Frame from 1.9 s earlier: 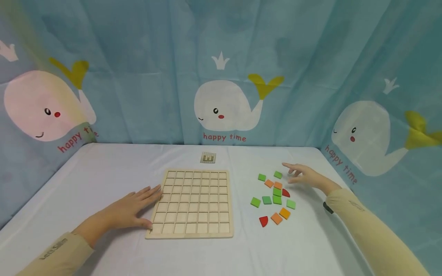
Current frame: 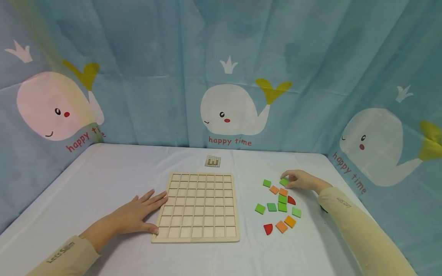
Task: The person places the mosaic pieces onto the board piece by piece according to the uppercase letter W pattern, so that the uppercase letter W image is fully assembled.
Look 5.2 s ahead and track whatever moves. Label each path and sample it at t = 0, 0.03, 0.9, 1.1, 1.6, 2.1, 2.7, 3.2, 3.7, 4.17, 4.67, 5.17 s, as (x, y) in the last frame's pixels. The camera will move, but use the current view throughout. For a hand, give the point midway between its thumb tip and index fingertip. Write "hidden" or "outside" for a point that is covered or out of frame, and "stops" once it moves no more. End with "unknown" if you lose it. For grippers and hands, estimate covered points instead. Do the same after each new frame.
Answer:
green square tile: (285, 182) (284, 182) (287, 175) (287, 173) (282, 168) (274, 167) (264, 166) (256, 166) (246, 168) (238, 173) (234, 180) (228, 182)
right hand: (280, 185) (280, 185) (283, 178) (284, 176) (279, 171) (271, 169) (260, 168) (252, 168) (242, 172) (233, 177) (228, 184) (222, 185)

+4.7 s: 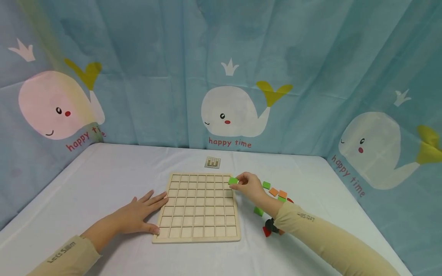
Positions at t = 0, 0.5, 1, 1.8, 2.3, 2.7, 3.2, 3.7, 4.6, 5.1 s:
green square tile: (233, 181) (227, 183) (222, 186) (219, 192) stops
right hand: (227, 185) (222, 186) (217, 191) (215, 195) (215, 196) (216, 196) (221, 192) (249, 182) (273, 189) (282, 195)

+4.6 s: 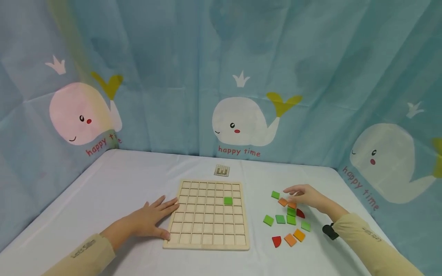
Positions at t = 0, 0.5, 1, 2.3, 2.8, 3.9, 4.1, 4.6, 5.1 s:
orange square tile: (292, 205) (292, 205) (292, 205) (294, 204) (294, 204) (292, 194) (289, 193) (279, 189) (271, 188)
right hand: (282, 198) (291, 205) (291, 207) (290, 206) (291, 207) (288, 197) (286, 196) (276, 193) (268, 190)

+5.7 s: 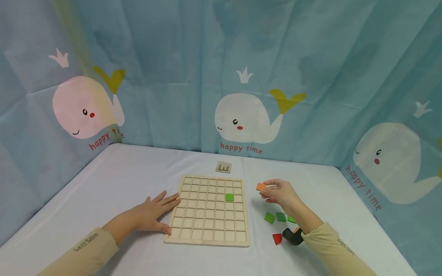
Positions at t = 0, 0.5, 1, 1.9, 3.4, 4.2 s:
orange square tile: (261, 187) (252, 190) (245, 195) (234, 205) (230, 205) (230, 205)
right hand: (258, 188) (249, 192) (242, 197) (230, 208) (227, 208) (254, 201)

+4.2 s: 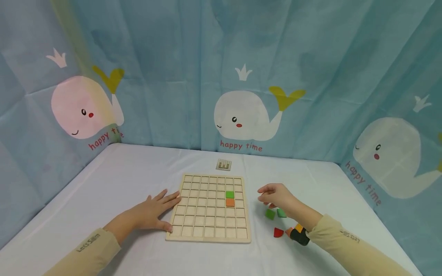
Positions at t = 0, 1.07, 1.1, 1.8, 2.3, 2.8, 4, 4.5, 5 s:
green square tile: (270, 214) (270, 214) (270, 214) (270, 214) (267, 206) (258, 199) (243, 203) (238, 206) (234, 211)
right hand: (254, 199) (265, 214) (265, 214) (266, 218) (264, 210) (254, 202) (240, 205) (235, 208) (232, 214)

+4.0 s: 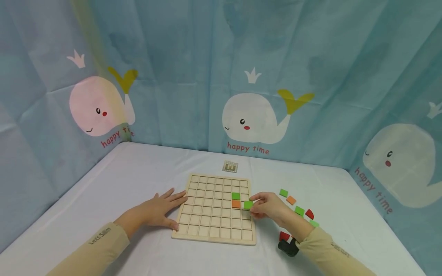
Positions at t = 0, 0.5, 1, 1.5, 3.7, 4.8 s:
green square tile: (249, 205) (243, 207) (240, 212) (237, 212) stops
right hand: (245, 206) (240, 209) (237, 215) (234, 215) (236, 214) (266, 203)

